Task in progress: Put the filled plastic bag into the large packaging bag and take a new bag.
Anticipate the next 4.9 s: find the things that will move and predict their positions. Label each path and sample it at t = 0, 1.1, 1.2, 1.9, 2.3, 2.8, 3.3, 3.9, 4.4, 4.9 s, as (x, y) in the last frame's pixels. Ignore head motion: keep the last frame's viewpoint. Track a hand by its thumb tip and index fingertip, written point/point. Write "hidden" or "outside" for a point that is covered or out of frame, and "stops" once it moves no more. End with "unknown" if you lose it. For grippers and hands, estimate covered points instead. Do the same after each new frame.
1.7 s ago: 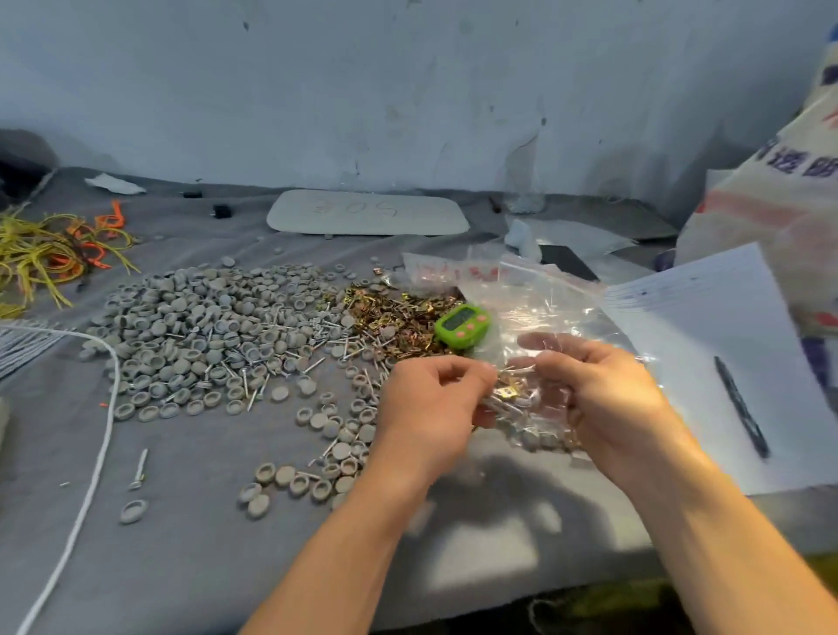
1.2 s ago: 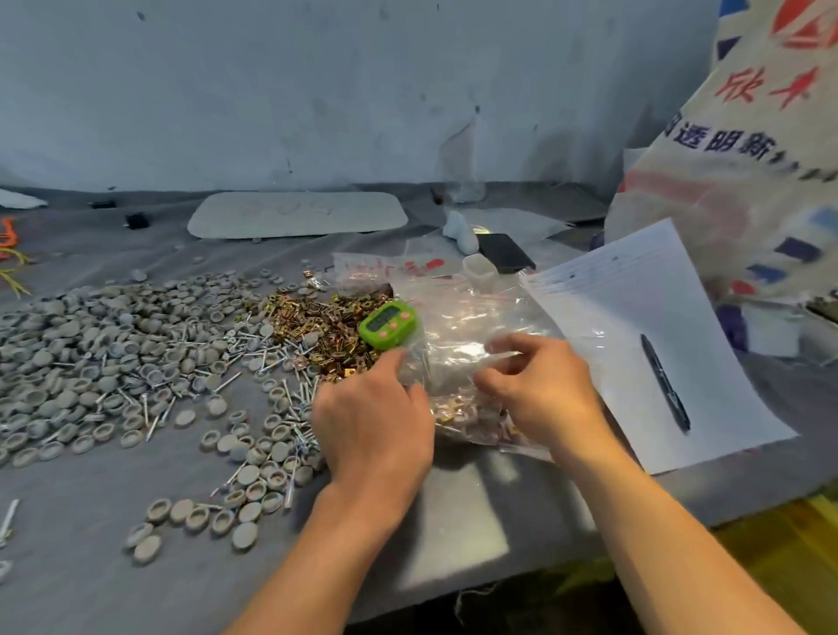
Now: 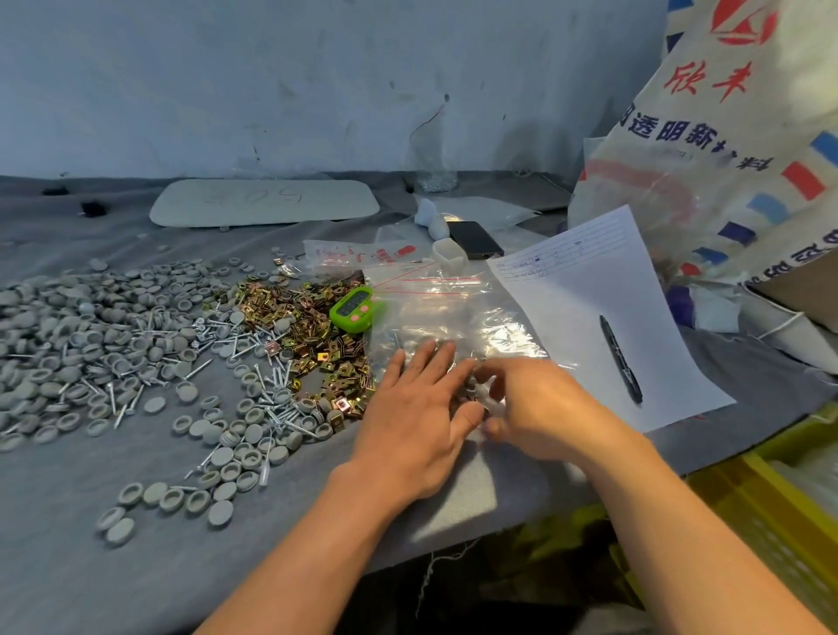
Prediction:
filled small clear bag of hardware: (452, 371) (415, 388) stops
small clear zip bag: hidden (211, 352) (185, 351) (48, 388) (91, 454) (138, 396) (82, 349) (57, 342) (132, 436) (124, 436)
left hand: (479, 397)/(475, 343) (229, 381)/(232, 380) (172, 369)/(180, 372) (104, 410)/(64, 437) (101, 407)/(86, 418) (110, 392)/(114, 380) (102, 378)/(125, 356) (143, 418)/(170, 362) (131, 476)/(143, 350) (81, 487)/(108, 395)
right hand: (484, 428)/(470, 380) (246, 296)/(203, 326) (220, 304)/(213, 323) (82, 385)/(63, 426) (94, 374)/(118, 419) (174, 378)/(191, 398) (144, 407)/(133, 395) (129, 400)/(99, 369) (134, 422)/(85, 381) (112, 440)/(56, 421)

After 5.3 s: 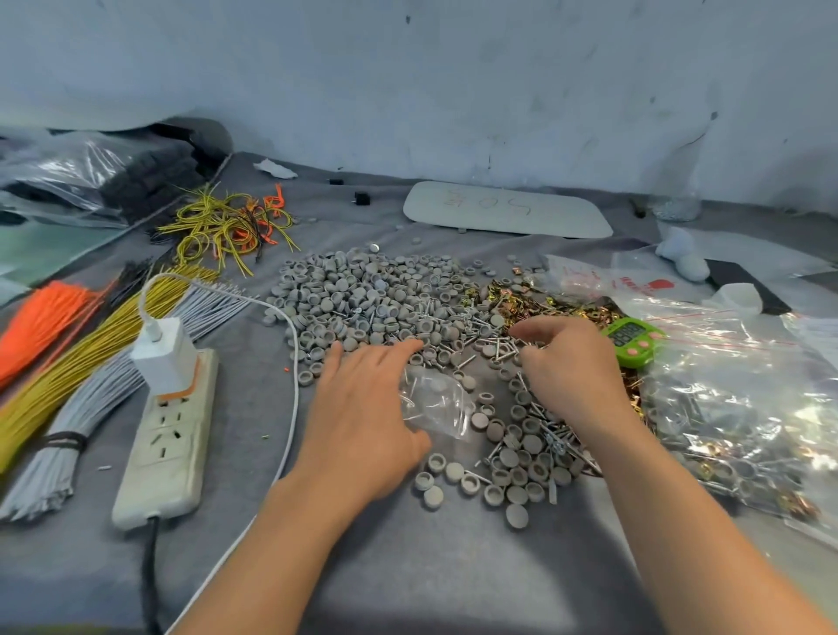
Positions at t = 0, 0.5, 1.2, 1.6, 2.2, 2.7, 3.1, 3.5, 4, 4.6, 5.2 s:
small clear zip bag: (436, 402) (432, 404) (440, 401) (438, 397) (447, 393) (453, 387) (450, 382) (461, 388) (458, 387) (471, 412) (464, 406)
brass metal clip: hidden hidden hidden (528, 376) (486, 387) (470, 384) (485, 379) (501, 375) (497, 371) (490, 374) (483, 375)
left hand: (436, 425)/(426, 322) (443, 435)/(447, 329) (425, 434)/(451, 342) (450, 416)/(444, 338) (456, 414)/(452, 359) (473, 411)/(467, 350) (465, 418)/(452, 334) (506, 385)/(505, 350) (512, 395)/(511, 369) (508, 396)/(497, 372) (479, 372)/(481, 364)
right hand: (528, 348)/(508, 328) (514, 373)/(510, 375) (576, 387)/(540, 374) (533, 371)/(524, 374) (493, 398)/(484, 383) (473, 387)/(462, 387) (486, 382)/(485, 383) (500, 379)/(501, 380) (495, 377)/(514, 380) (484, 396)/(489, 378) (489, 388)/(483, 382)

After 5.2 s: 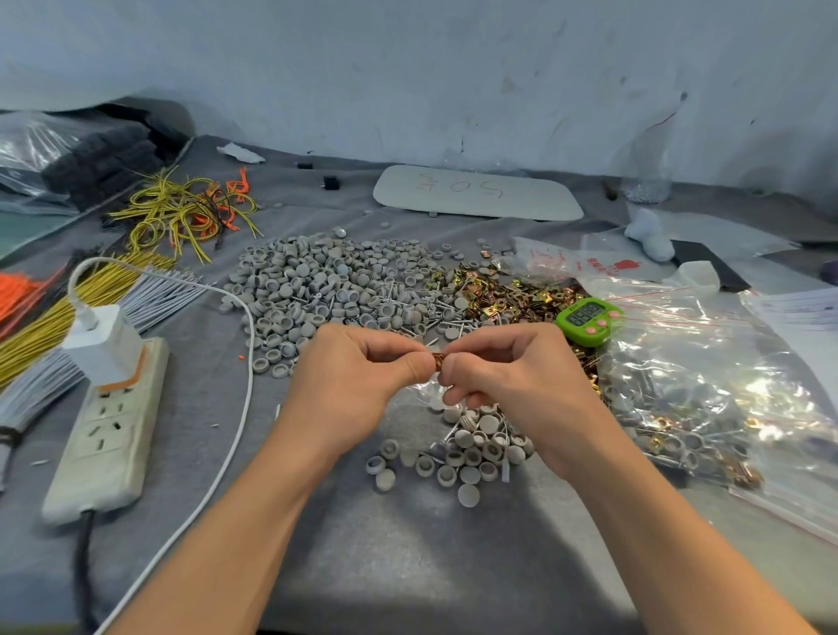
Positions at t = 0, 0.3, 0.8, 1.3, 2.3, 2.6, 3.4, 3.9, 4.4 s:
small clear zip bag: (419, 390) (423, 366) (425, 380) (422, 411) hidden hidden (430, 384) (437, 385) (432, 380)
brass metal clip: (439, 359) (441, 384) (437, 379) hidden hidden hidden (465, 355) (469, 359) (461, 374)
left hand: (435, 356)/(436, 347) (436, 379)/(441, 384) (424, 362)/(435, 368) (441, 386)/(437, 384) (415, 381)/(430, 378) (422, 376)/(436, 379) (450, 340)/(466, 325) (442, 451)/(448, 317) (435, 419)/(448, 313)
right hand: (445, 372)/(436, 365) (437, 371)/(439, 391) (450, 393)/(441, 382) (441, 395)/(420, 374) (409, 395)/(413, 380) (410, 392)/(419, 376) (458, 372)/(441, 348) (471, 374)/(471, 363) (463, 375)/(465, 385)

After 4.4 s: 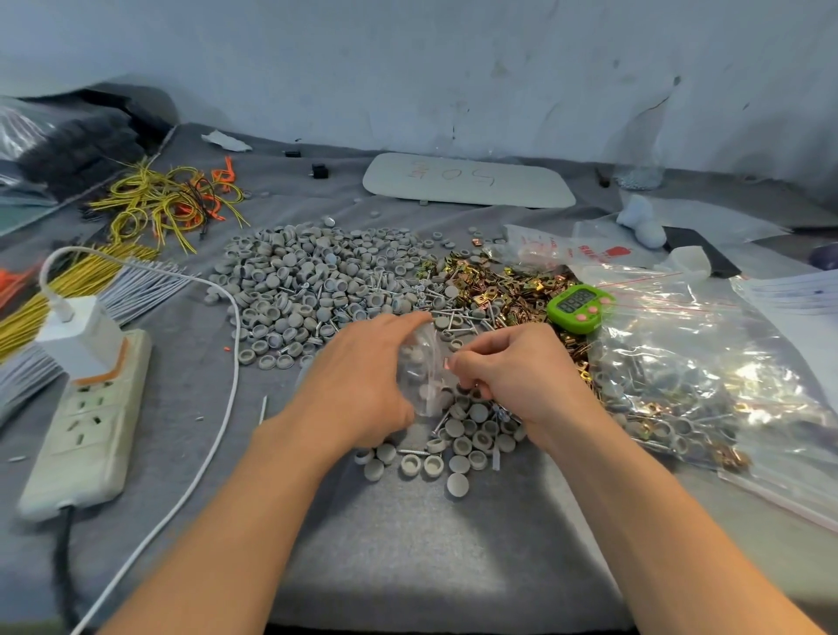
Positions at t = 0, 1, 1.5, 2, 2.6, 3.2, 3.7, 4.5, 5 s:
small clear zip bag: (420, 369) (357, 320) (401, 347) (397, 322) (375, 342) (377, 344) (384, 346) (418, 348) (394, 326)
brass metal clip: (449, 363) (448, 342) (447, 331) hidden hidden hidden hidden hidden hidden
left hand: (423, 408)/(435, 301) (405, 290)/(384, 275) (419, 369)/(397, 311) (440, 355)/(408, 313) (376, 359)/(354, 304) (383, 350)/(358, 323) (387, 356)/(364, 333) (442, 373)/(426, 348) (417, 350)/(391, 322)
right hand: (452, 363)/(453, 373) (448, 322)/(445, 351) (453, 347)/(439, 325) (462, 299)/(468, 284) (517, 369)/(505, 364) (556, 369)/(526, 373) (501, 362)/(495, 341) (414, 351)/(400, 343) (532, 382)/(503, 367)

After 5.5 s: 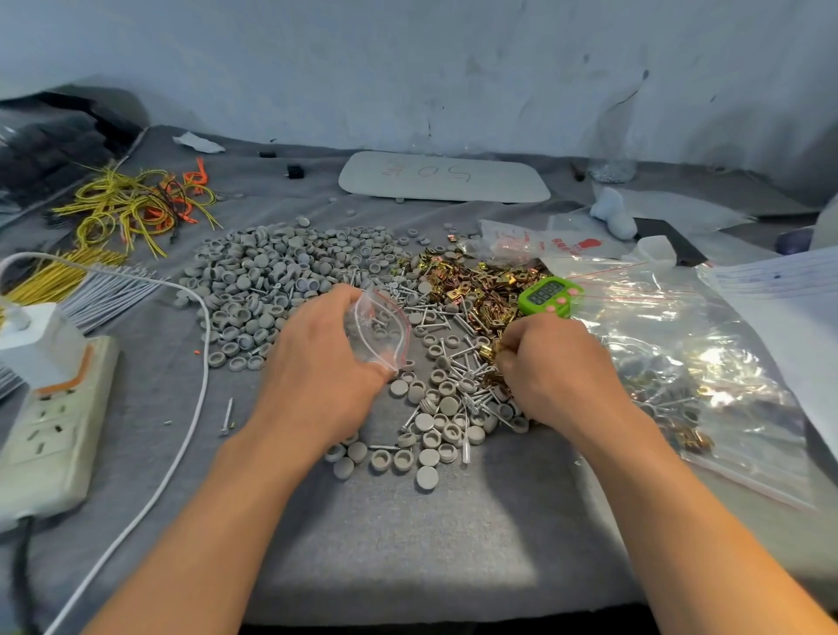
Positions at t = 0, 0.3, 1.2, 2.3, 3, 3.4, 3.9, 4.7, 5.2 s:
small clear zip bag: (378, 329) (384, 334) (380, 340) (366, 321) (373, 317) (407, 347) (406, 351) (378, 320) (390, 326)
brass metal clip: (495, 348) (478, 334) (399, 335) hidden hidden hidden hidden hidden hidden
left hand: (404, 354)/(374, 325) (408, 356)/(378, 330) (385, 350)/(368, 349) (392, 344)/(368, 318) (395, 346)/(368, 310) (424, 371)/(398, 343) (417, 369)/(409, 351) (404, 344)/(379, 314) (414, 353)/(389, 321)
right hand: (504, 355)/(501, 368) (491, 329)/(471, 348) (412, 340)/(400, 350) (476, 337)/(457, 340) (522, 366)/(504, 366) (433, 326)/(418, 329) (395, 345)/(383, 357) (522, 374)/(505, 383) (488, 380)/(495, 383)

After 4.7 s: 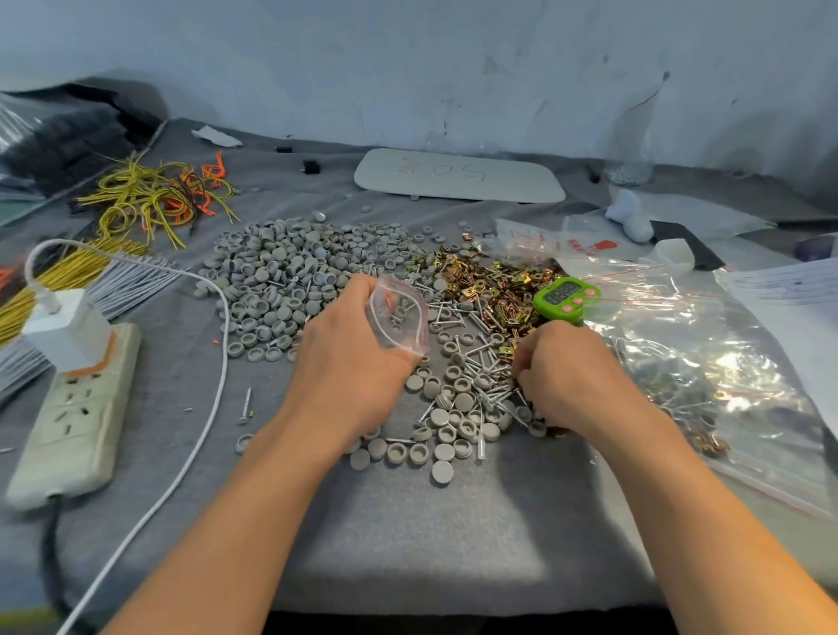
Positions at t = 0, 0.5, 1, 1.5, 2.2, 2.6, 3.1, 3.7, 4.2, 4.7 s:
small clear zip bag: (398, 316) (410, 322) (420, 337) (424, 339) (316, 311) (309, 318) (346, 336) (328, 318) (326, 317) (368, 337)
silver metal screw: hidden hidden hidden hidden hidden (406, 343) (387, 321) hidden hidden hidden
silver metal screw: hidden hidden hidden hidden hidden hidden (410, 357) hidden hidden (377, 321)
left hand: (423, 341)/(400, 310) (432, 349)/(408, 317) (437, 366)/(418, 327) (443, 359)/(439, 333) (330, 328)/(295, 292) (322, 331)/(292, 300) (354, 354)/(332, 306) (353, 346)/(327, 304) (349, 344)/(324, 307) (381, 356)/(366, 324)
right hand: (537, 375)/(520, 383) (504, 380)/(510, 383) (467, 327)/(461, 330) (414, 334)/(411, 341) (430, 370)/(413, 359) (436, 344)/(404, 341) (395, 304)/(391, 298) (405, 370)/(384, 347) (416, 375)/(421, 367) (382, 327)/(377, 326)

